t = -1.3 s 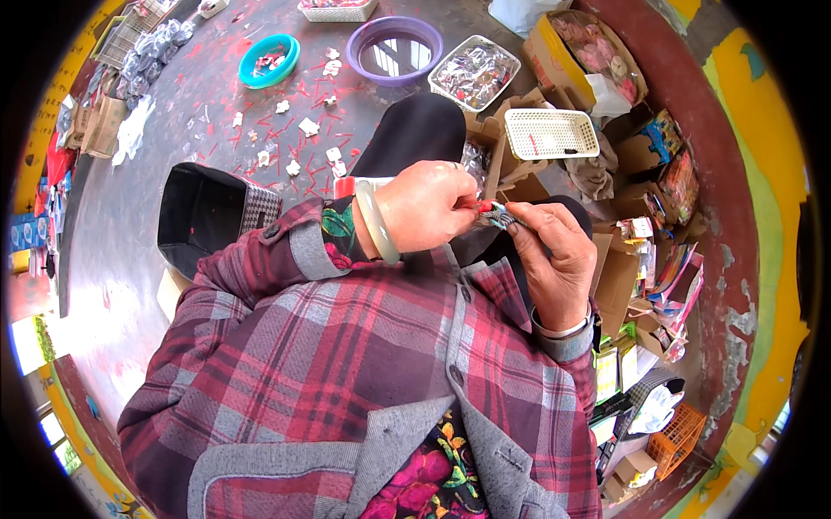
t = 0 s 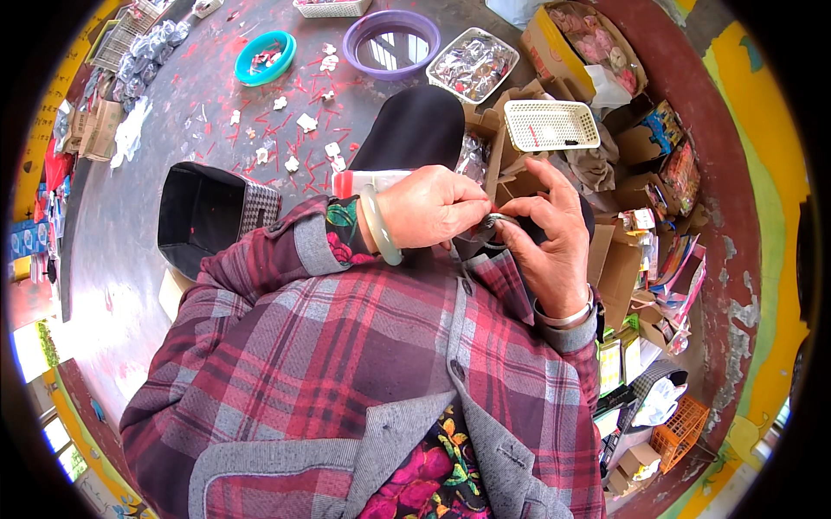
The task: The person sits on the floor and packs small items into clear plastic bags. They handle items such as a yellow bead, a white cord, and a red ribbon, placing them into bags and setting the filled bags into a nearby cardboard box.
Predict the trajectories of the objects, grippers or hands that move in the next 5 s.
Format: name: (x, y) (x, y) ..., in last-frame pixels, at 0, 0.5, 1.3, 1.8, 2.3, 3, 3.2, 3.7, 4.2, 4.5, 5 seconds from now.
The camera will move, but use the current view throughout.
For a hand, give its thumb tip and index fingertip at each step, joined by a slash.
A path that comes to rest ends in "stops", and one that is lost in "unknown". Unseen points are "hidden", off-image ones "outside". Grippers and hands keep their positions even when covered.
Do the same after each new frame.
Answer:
clear plastic bag with red strip: (474, 236) (475, 237) (474, 240) (478, 222) (479, 221) (493, 199) (500, 212) (506, 217) (498, 184) stops
white cord bracelet with red bead: (493, 221) (488, 225) (486, 218) (485, 213) (480, 217) (492, 203) (498, 209) (497, 226) (490, 201) stops
left hand: (488, 206)/(482, 226) (486, 208)/(482, 227) (490, 207)/(493, 220) (485, 186)/(494, 201) (486, 185)/(497, 199) (487, 167)/(505, 176) (483, 166)/(504, 167) (490, 245)/(514, 205) (484, 187)/(497, 187) (480, 183)/(492, 183) (480, 198)/(486, 187)
right hand: (506, 229)/(509, 209) (506, 228)/(514, 216) (493, 225)/(501, 214) (502, 228)/(509, 210) (506, 220)/(508, 207) (528, 197)/(528, 194) (534, 204)/(536, 197) (544, 191)/(534, 191) (505, 201)/(504, 193) stops

